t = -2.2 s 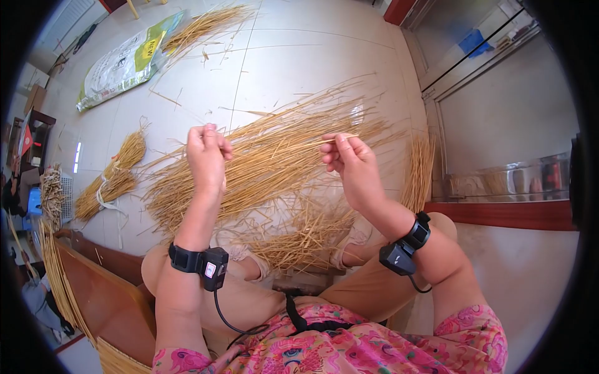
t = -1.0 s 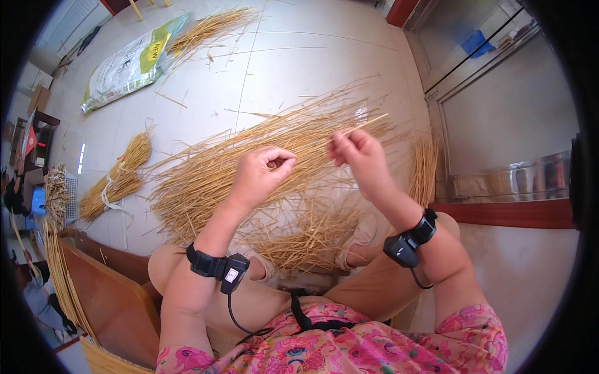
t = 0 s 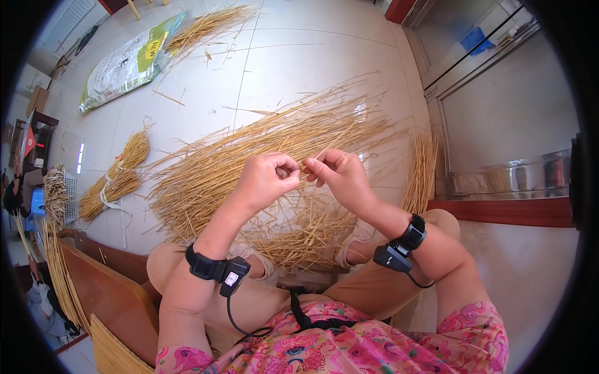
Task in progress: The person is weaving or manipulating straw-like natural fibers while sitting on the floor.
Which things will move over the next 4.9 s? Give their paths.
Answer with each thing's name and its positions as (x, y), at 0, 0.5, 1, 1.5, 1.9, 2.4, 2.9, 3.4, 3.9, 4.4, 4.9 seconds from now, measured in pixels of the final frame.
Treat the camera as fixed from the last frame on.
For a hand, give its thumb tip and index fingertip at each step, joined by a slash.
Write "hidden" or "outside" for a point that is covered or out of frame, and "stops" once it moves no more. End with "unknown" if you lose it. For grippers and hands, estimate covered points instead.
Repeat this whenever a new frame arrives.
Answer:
long straw stalk: (328, 150) (331, 151) (335, 140) (330, 145) (330, 146) (330, 147) (330, 150) (345, 130) (364, 111) (238, 82) (314, 124)
left hand: (297, 175)/(295, 172) (284, 160)/(285, 159) (287, 169)/(293, 165) (291, 179)/(294, 175) (295, 179)/(296, 177) (289, 175)/(291, 170) (292, 177)/(294, 174) (268, 160)/(269, 160) (286, 170)/(281, 165) (252, 120)/(263, 119) (258, 131)/(260, 127)
right hand: (309, 161)/(310, 169) (311, 160)/(305, 161) (318, 152)/(310, 152) (311, 163)/(305, 163) (309, 164)/(303, 165) (310, 164)/(302, 162) (307, 168)/(299, 166) (327, 143)/(318, 145) (369, 105)/(358, 108) (304, 162)/(300, 159) (317, 140)/(310, 145)

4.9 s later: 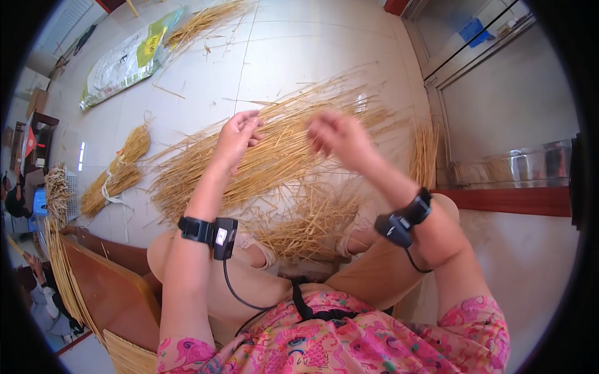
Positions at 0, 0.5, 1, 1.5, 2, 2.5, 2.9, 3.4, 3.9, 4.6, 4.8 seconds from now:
long straw stalk: (312, 108) (458, 117) hidden hidden hidden hidden hidden hidden hidden hidden hidden
long straw stalk: hidden hidden hidden (333, 85) (362, 122) (371, 82) (383, 107) (392, 110) (400, 103) (386, 100) (393, 91)
short straw piece: hidden hidden hidden hidden hidden hidden hidden (252, 157) (232, 158) hidden hidden
left hand: (257, 117)/(259, 114) (236, 184)/(234, 183) (246, 183)/(245, 179) (251, 140)/(256, 135) (285, 161)/(290, 144) (284, 156)/(286, 154) (291, 157)/(296, 160) (242, 129)/(248, 132) (225, 122)/(230, 124) (279, 161)/(280, 153) (244, 153)/(246, 147)
right hand: (314, 124)/(308, 129) (460, 184)/(463, 189) (428, 268)/(431, 264) (416, 130)/(404, 124) (310, 137)/(307, 142) (343, 115)/(340, 116) (314, 145)/(309, 149) (325, 133)/(321, 138) (360, 109)/(354, 115) (336, 115)/(333, 117) (397, 85)/(385, 90)

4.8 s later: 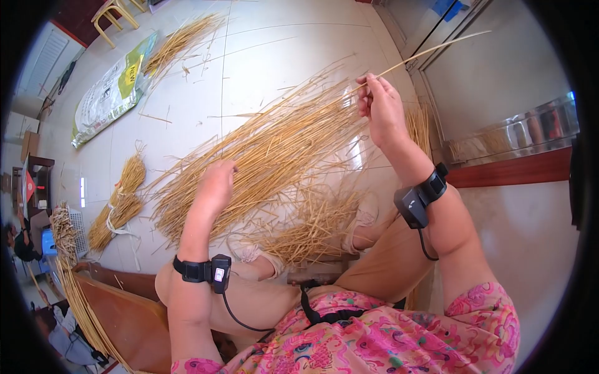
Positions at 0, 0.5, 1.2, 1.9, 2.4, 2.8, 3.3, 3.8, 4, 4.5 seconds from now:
long straw stalk: (367, 83) (343, 109) (339, 116) (338, 123) (322, 112) (299, 139) (289, 154) (286, 151) (288, 149) (310, 120)
left hand: (232, 170)/(233, 164) (272, 162)/(272, 155) (214, 138)/(218, 140) (279, 174)/(277, 155) (247, 169)/(248, 164) (275, 166)/(275, 158) (279, 164)/(279, 158) (249, 143)/(253, 149) (232, 137)/(240, 143) (290, 199)/(291, 194)
right hand: (369, 77)/(358, 84) (304, 133)/(293, 139) (315, 126)/(304, 132) (291, 156)/(282, 161) (335, 101)/(324, 109) (303, 136)/(291, 140) (291, 150)/(288, 158) (298, 143)/(293, 151) (300, 141)/(297, 150) (326, 111)/(319, 120)

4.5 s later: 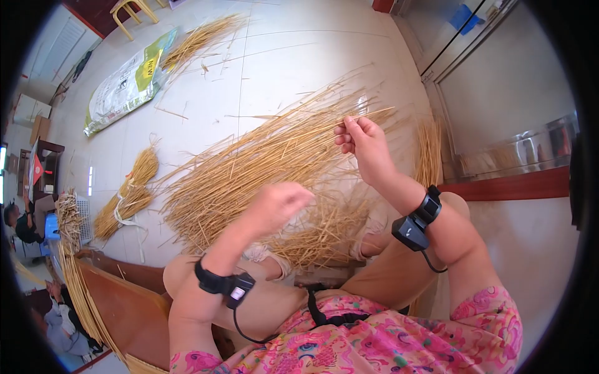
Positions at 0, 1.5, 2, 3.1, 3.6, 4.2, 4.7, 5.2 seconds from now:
long straw stalk: (332, 126) (327, 151) (328, 152) (327, 151) (327, 153) (335, 135) (328, 144) (326, 146)
left hand: (309, 201)/(310, 196) (297, 178)/(296, 176) (297, 177)/(297, 177) (296, 177)/(297, 175) (292, 175)/(293, 174) (294, 171)/(296, 169) (298, 176)/(297, 176) (296, 176)/(298, 176)
right hand: (348, 118)/(341, 126) (309, 163)/(308, 168) (311, 162)/(306, 165) (312, 163)/(305, 164) (310, 166)/(304, 166) (318, 152)/(311, 152) (311, 161)/(308, 163) (310, 163)/(308, 164)

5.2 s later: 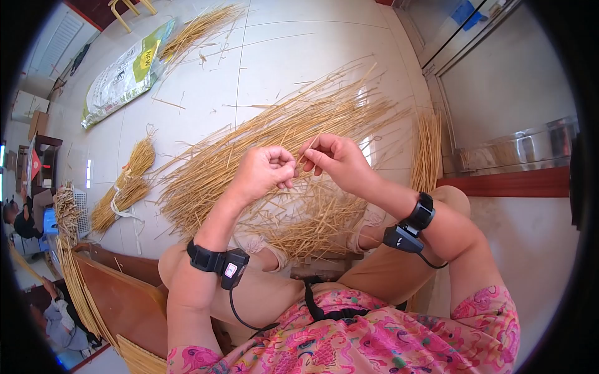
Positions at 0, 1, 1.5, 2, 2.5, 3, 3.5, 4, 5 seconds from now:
long straw stalk: (324, 136) (343, 117) (331, 121) (331, 128) (332, 131) (339, 128) (358, 108) (405, 63) (247, 83)
thin straw sheath strip: hidden hidden (292, 167) (291, 166) (288, 170) (270, 143) (259, 141) hidden hidden
left hand: (292, 166)/(294, 166) (226, 138)/(228, 139) (289, 159)/(293, 159) (292, 159)/(293, 160) (287, 152)/(291, 156) (264, 131)/(267, 132) (247, 131)/(248, 137) (280, 176)/(282, 171) (262, 133)/(269, 137)
right hand: (307, 152)/(304, 154) (326, 130)/(319, 132) (319, 135)/(310, 137) (312, 142)/(308, 146) (311, 145)/(305, 147) (314, 142)/(306, 141) (334, 115)/(327, 116) (408, 60)/(398, 60) (331, 118)/(324, 115)

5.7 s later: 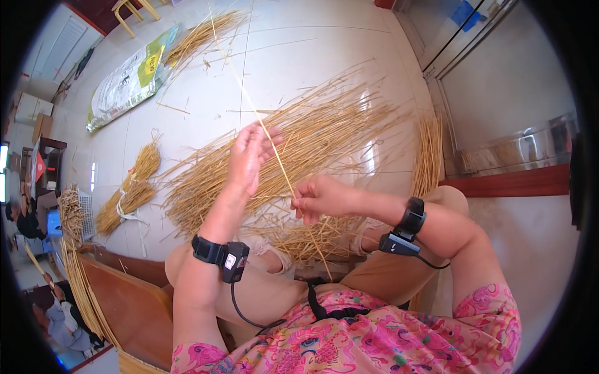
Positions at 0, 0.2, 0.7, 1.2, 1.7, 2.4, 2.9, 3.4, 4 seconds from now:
long straw stalk: (271, 142) (312, 96) (490, 160) (445, 216) hidden hidden hidden hidden hidden
left hand: (260, 129)/(267, 127) (260, 139)/(261, 137) (278, 192)/(276, 192) (276, 198)/(273, 196) (271, 206)/(269, 202) (255, 188)/(254, 187) (245, 180)/(246, 176) (246, 174)/(245, 173) (228, 151)/(223, 149)
right hand: (296, 200)/(299, 208) (325, 136)/(325, 136) (490, 157)/(491, 159) (433, 274)/(433, 272) (473, 216)/(469, 219) (323, 159)/(328, 155) (324, 163)/(327, 156) (325, 162)/(330, 154) (318, 161)/(320, 151)

